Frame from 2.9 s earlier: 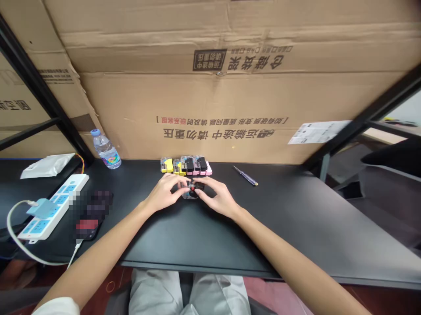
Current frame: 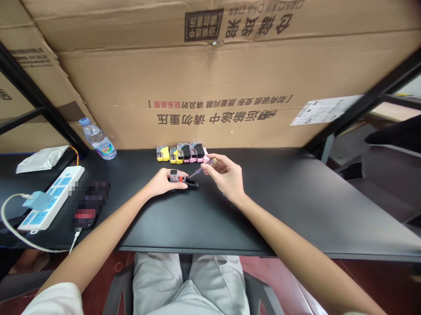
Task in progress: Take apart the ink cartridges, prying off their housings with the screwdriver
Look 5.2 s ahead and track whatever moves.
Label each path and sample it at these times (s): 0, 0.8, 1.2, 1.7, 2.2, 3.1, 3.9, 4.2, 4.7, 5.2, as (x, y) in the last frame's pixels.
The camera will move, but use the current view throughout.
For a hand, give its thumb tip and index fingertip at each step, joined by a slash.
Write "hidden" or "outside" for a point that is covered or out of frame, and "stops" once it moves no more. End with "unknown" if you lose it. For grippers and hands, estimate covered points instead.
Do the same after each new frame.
purple-handled screwdriver: (201, 170) (199, 168) (200, 169) (198, 170) (196, 170) (197, 171) (197, 173) (197, 173) (197, 180) (197, 173)
clear ink cartridge: (176, 177) (176, 177) (176, 176) (174, 174) (173, 174) (174, 174) (174, 175) (174, 176) (170, 170) (161, 161)
black cartridge housing: (191, 185) (191, 184) (191, 183) (188, 179) (188, 178) (188, 179) (187, 177) (188, 177) (183, 170) (176, 160)
small black rubber ring: hidden hidden hidden hidden hidden hidden hidden (186, 186) (190, 193) (191, 180)
left hand: (188, 187)/(188, 178) (188, 186)/(188, 178) (187, 186)/(187, 175) (184, 182)/(184, 170) (184, 182)/(184, 170) (184, 183)/(183, 172) (184, 182)/(183, 174) (185, 184)/(185, 174) (181, 175)/(180, 167) (174, 165)/(167, 155)
right hand: (202, 165)/(205, 156) (203, 167)/(203, 154) (205, 162)/(209, 163) (204, 165)/(202, 160) (205, 165)/(201, 157) (202, 166)/(203, 163) (203, 165)/(202, 163) (203, 166)/(202, 163) (199, 170)/(199, 171) (199, 168)/(200, 166)

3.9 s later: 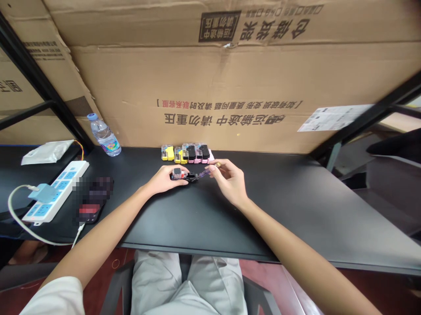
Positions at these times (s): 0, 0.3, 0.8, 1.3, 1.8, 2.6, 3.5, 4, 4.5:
purple-handled screwdriver: (204, 173) (204, 174) (204, 180) (204, 174) (214, 163) hidden (207, 178) (210, 178) (240, 159)
clear ink cartridge: (179, 174) (179, 175) (175, 169) (167, 160) (178, 159) (189, 169) (191, 171) (189, 169) (149, 157)
black cartridge housing: (192, 178) (193, 177) (189, 170) (181, 160) (191, 167) (195, 177) (198, 180) (201, 179) (226, 159)
small black rubber ring: hidden (190, 186) (194, 194) (195, 180) (197, 175) stops
left hand: (189, 182)/(188, 174) (190, 184)/(190, 174) (186, 175)/(185, 167) (179, 164)/(172, 154) (184, 169)/(181, 161) (189, 176)/(189, 170) (191, 178)/(193, 172) (188, 174)/(188, 167) (151, 157)/(150, 150)
right hand: (209, 166)/(208, 164) (209, 167)/(208, 164) (206, 171)/(205, 172) (206, 169)/(205, 167) (213, 166)/(208, 160) (197, 181)/(194, 179) (198, 179)/(199, 184) (200, 178)/(207, 187) (232, 155)/(231, 160)

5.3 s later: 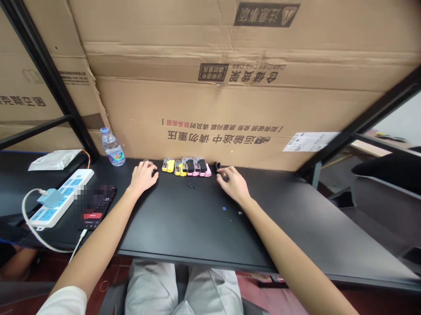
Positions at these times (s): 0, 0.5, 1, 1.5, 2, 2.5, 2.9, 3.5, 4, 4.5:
purple-handled screwdriver: (225, 177) (205, 183) (210, 179) (209, 190) (213, 193) (217, 188) (221, 186) (209, 184) (207, 183) (206, 182)
clear ink cartridge: (152, 169) (135, 163) stops
clear ink cartridge: (197, 164) (197, 164) (203, 160) (192, 165) (181, 170) (183, 181) (182, 187) stops
black cartridge housing: (203, 165) (203, 165) (211, 164) (200, 170) (193, 174) (192, 189) (195, 189) (193, 191) stops
left hand: (157, 172)/(156, 171) (149, 170)/(143, 165) (167, 179)/(169, 168) (182, 182)/(183, 163) (181, 175)/(181, 172) (184, 185)/(184, 181) (190, 199)/(182, 192) (189, 199)/(189, 191) stops
right hand: (218, 175)/(216, 172) (204, 181)/(201, 174) (210, 179)/(207, 171) (201, 185)/(195, 178) (199, 189)/(193, 186) (207, 179)/(200, 184) (212, 179)/(202, 174) (207, 174)/(205, 186) (198, 184)/(199, 185) (197, 183)/(199, 187)

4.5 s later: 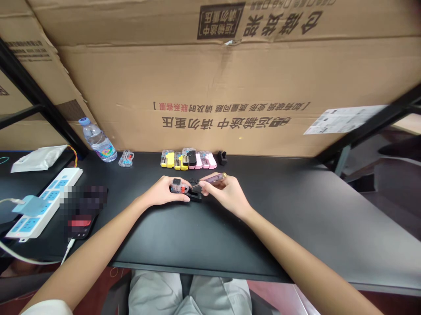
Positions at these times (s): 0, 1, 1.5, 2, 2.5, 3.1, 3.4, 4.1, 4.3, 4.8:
purple-handled screwdriver: (209, 180) (214, 177) (210, 182) (206, 185) (208, 185) (214, 178) (220, 174) (203, 185) (212, 182) (208, 186)
clear ink cartridge: (178, 186) (178, 187) (178, 187) (179, 188) (164, 168) (161, 163) (173, 169) (189, 176) (189, 177) (190, 180)
black cartridge housing: (194, 196) (194, 194) (193, 193) (193, 192) (180, 167) (177, 162) (187, 176) (195, 184) (197, 186) (198, 189)
left hand: (190, 200)/(190, 189) (191, 199)/(191, 188) (190, 198)/(190, 187) (192, 198)/(191, 187) (180, 175)/(174, 166) (177, 169)/(167, 163) (182, 174)/(177, 169) (190, 182)/(189, 176) (190, 184)/(191, 178) (190, 186)/(193, 182)
right hand: (199, 182)/(201, 185) (206, 174)/(209, 180) (200, 182)/(201, 190) (193, 185)/(196, 190) (197, 184)/(200, 193) (204, 176)/(208, 185) (214, 171)/(210, 178) (197, 186)/(196, 188) (200, 182)/(199, 184) (200, 186)/(206, 194)

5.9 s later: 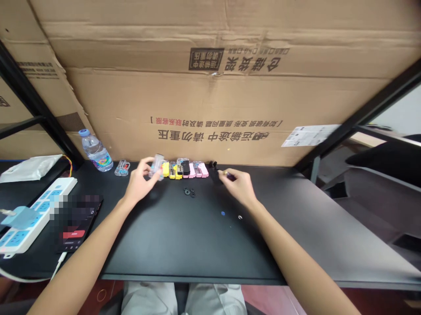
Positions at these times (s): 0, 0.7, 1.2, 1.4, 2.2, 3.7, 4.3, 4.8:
purple-handled screwdriver: (226, 174) (231, 168) (193, 190) (190, 188) (195, 187) (201, 191) stops
clear ink cartridge: (157, 166) (147, 171) (136, 167) stops
black cartridge housing: (218, 175) (223, 167) stops
clear ink cartridge: (180, 164) (180, 164) (180, 164) (180, 164) (183, 163) (173, 194) stops
black cartridge housing: (186, 166) (186, 166) (186, 166) (186, 166) (191, 167) (188, 204) stops
left hand: (161, 172)/(155, 161) (150, 172)/(146, 171) (146, 178)/(141, 167) (148, 178)/(142, 166) (173, 190)/(174, 176) (183, 208)/(181, 196) stops
right hand: (221, 173)/(224, 182) (228, 167)/(226, 170) (194, 190)/(187, 181) (187, 190)/(185, 178) (192, 187)/(188, 175) (197, 189)/(188, 184) (198, 181)/(197, 190) (194, 191)/(196, 195)

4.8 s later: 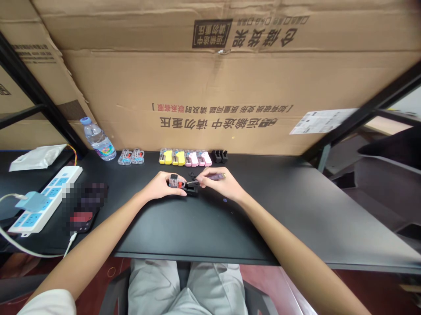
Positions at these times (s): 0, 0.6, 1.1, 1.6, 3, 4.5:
clear ink cartridge: (176, 181) (176, 181) (175, 180) (176, 182) (176, 178) (166, 171)
black cartridge housing: (191, 190) (191, 189) (190, 187) (190, 189) (187, 181) (177, 171)
left hand: (187, 194)/(185, 185) (187, 194)/(186, 183) (186, 193)/(185, 182) (186, 195)/(186, 182) (185, 187)/(184, 177) (174, 175)/(170, 171)

